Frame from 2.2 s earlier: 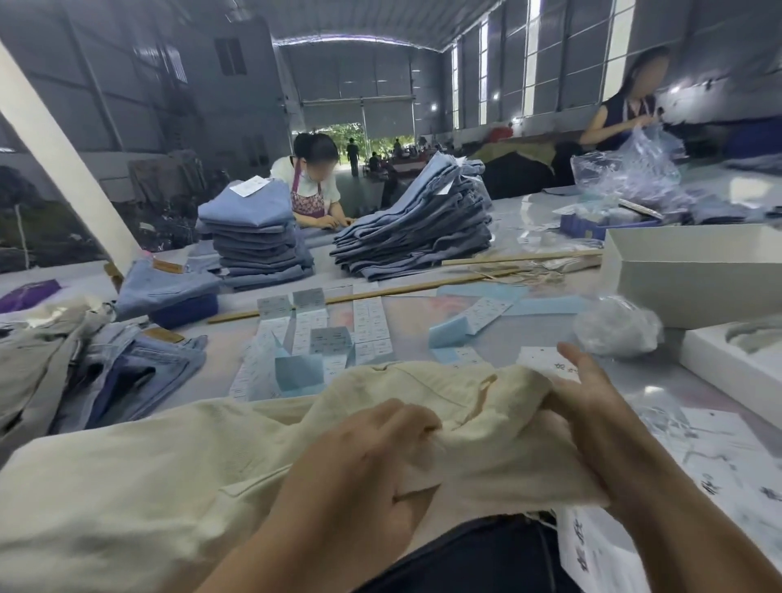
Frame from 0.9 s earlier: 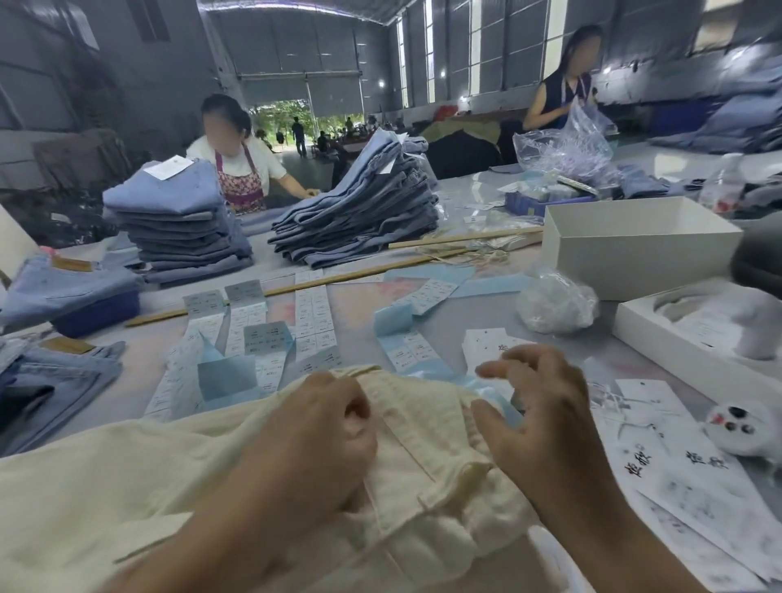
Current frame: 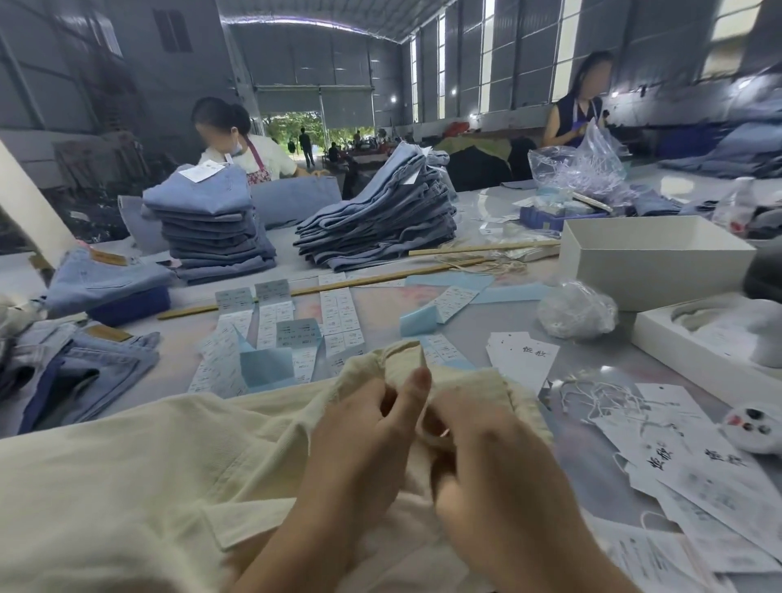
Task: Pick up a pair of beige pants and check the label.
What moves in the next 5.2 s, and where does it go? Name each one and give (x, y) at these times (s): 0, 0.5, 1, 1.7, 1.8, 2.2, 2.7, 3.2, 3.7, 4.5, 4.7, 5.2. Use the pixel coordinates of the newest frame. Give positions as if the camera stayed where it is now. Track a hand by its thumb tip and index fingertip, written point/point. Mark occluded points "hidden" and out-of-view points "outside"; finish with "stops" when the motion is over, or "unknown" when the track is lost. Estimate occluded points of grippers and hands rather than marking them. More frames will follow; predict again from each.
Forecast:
beige pants: (244, 477) (227, 488) (226, 487) (244, 482) (242, 486) (245, 488) (261, 480) (306, 487) (300, 475) (363, 492) stops
left hand: (423, 368)/(410, 422) (393, 440)/(414, 426) (389, 430)/(375, 361) (427, 386)/(430, 409) (433, 389)/(431, 419) (420, 400)/(419, 436) (435, 394)/(433, 427) (401, 343)/(390, 353) (405, 401)/(389, 394) (358, 385)/(354, 372) (352, 379)/(345, 376) (353, 381)/(342, 372)
right hand: (444, 449)/(426, 429) (450, 406)/(450, 409) (446, 410)/(449, 415) (431, 403)/(436, 398) (436, 388)/(433, 396) (424, 425)/(433, 404) (447, 402)/(448, 401) (443, 386)/(444, 389) (359, 317)/(357, 312) (377, 375)/(383, 374) (382, 373)/(382, 377) (380, 381)/(378, 379)

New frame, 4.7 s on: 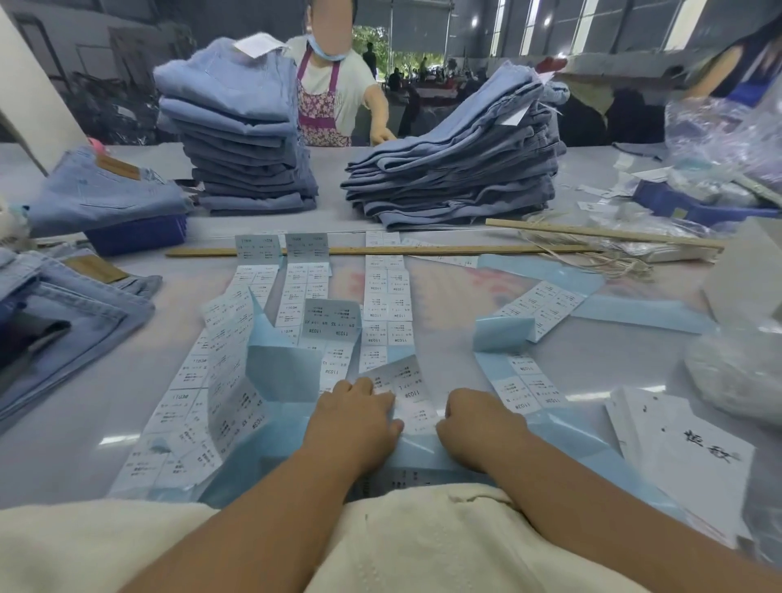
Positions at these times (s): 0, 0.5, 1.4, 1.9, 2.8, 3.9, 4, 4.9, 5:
strip of size stickers on blue backing: (389, 330) (385, 331) (386, 325) (389, 322) (385, 327) (409, 312) stops
small white size sticker: hidden hidden (410, 403) (419, 406) (420, 406) (570, 377) (699, 417) (753, 475) (734, 469)
left hand: (400, 413)/(389, 398) (401, 416)/(385, 392) (389, 362)/(382, 360) (418, 383)/(416, 376) (408, 370)/(403, 384) (555, 367)/(559, 372) (711, 392)/(703, 413) (738, 434)/(746, 383) (679, 424)/(673, 410)
right hand: (447, 417)/(446, 422) (442, 431)/(438, 422) (414, 400)/(432, 414) (425, 394)/(427, 412) (435, 401)/(437, 416) (582, 370)/(570, 373) (679, 390)/(658, 394) (775, 468)/outside (755, 467)/(761, 491)

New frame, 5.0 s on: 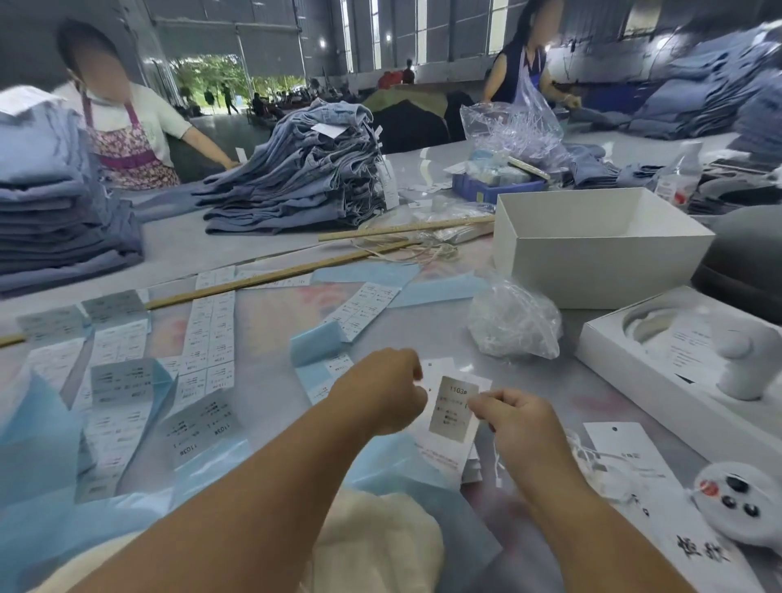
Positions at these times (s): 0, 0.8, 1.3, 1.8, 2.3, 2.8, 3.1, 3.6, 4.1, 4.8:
small white size sticker: (453, 408) (444, 425) (443, 426) (451, 426) (471, 413) (479, 425) (489, 448) (508, 487) hidden hidden
white hang tag with black characters: (447, 445) (447, 445) (449, 421) (456, 418) (477, 409) (482, 416) (493, 440) (515, 479) (514, 465) (470, 451)
thin white tag string: hidden hidden hidden hidden hidden hidden hidden hidden (566, 466) (491, 392)
left hand: (418, 385)/(421, 373) (429, 423)/(409, 415) (427, 418)/(408, 412) (434, 396)/(407, 408) (479, 395)/(463, 380) (470, 390)/(466, 398) (474, 412)/(483, 410) (493, 442)/(499, 435) (483, 420)/(509, 361) (480, 364)/(488, 405)
right hand: (467, 401)/(468, 419) (460, 417)/(462, 432) (449, 407)/(470, 424) (476, 396)/(481, 432) (499, 380)/(489, 416) (532, 420)/(530, 415) (587, 477)/(571, 460) (556, 484)/(551, 485) (571, 427)/(565, 445) (496, 390)/(488, 402)

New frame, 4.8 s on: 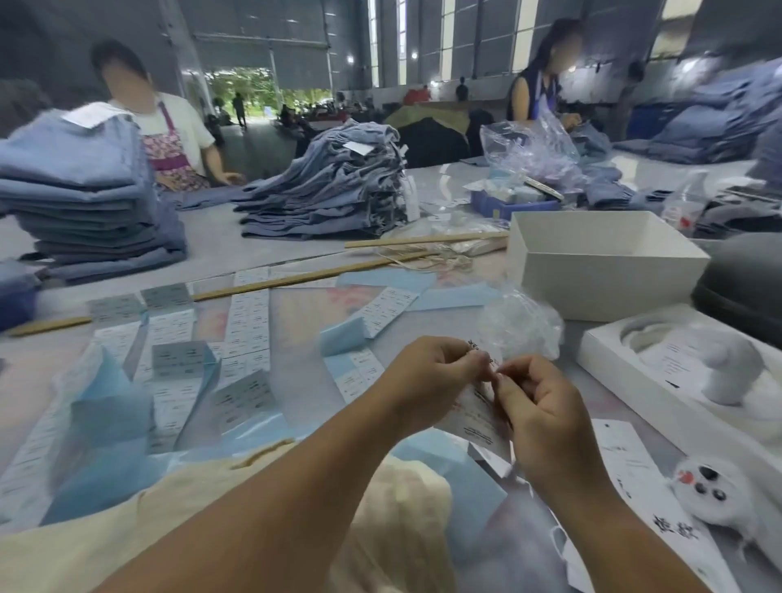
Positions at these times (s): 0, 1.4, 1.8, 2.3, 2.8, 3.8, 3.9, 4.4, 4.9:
white hang tag with black characters: (474, 416) outside outside outside outside outside outside outside outside
thin white tag string: (494, 373) outside outside outside hidden hidden hidden hidden hidden
left hand: (486, 351)/(491, 383) outside outside outside outside outside outside outside outside
right hand: (498, 373)/(491, 380) outside outside outside outside outside outside outside outside

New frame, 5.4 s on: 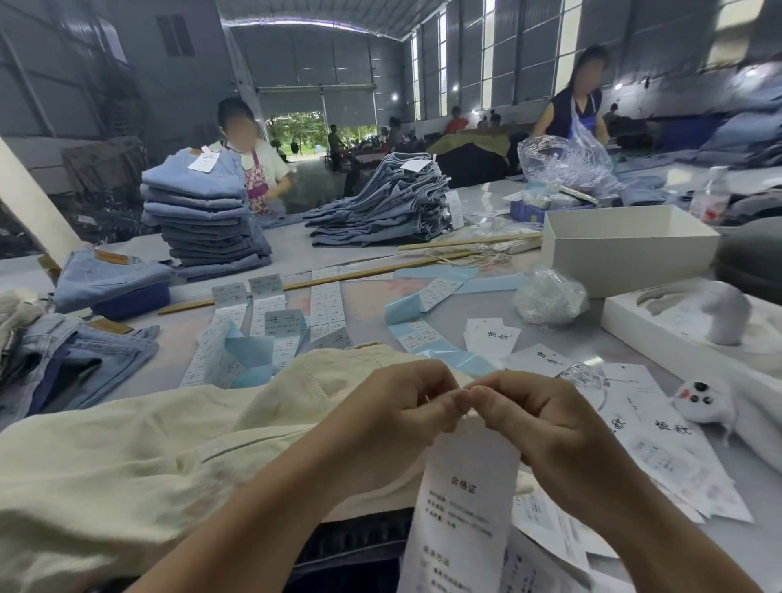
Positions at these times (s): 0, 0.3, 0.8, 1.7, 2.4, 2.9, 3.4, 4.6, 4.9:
white hang tag with black characters: (462, 511) (510, 508) (505, 511) (477, 506) (468, 516) (463, 509) (469, 504) (486, 483) (471, 549)
thin white tag string: hidden (472, 399) (459, 405) (432, 396) (442, 383) (426, 392) hidden hidden (439, 433)
left hand: (472, 387)/(461, 422) (473, 377)/(469, 403) (455, 407)/(445, 405) (409, 396)/(434, 394) (438, 402)/(445, 398) (434, 399)/(444, 391) (429, 404)/(441, 400) (376, 361)/(384, 357) (393, 371)/(401, 370)
right hand: (472, 393)/(447, 410) (461, 409)/(463, 422) (462, 411)/(479, 437) (432, 392)/(455, 421) (439, 415)/(441, 425) (432, 408)/(427, 414) (425, 399)/(425, 411) (495, 399)/(486, 390) (469, 419)/(455, 420)

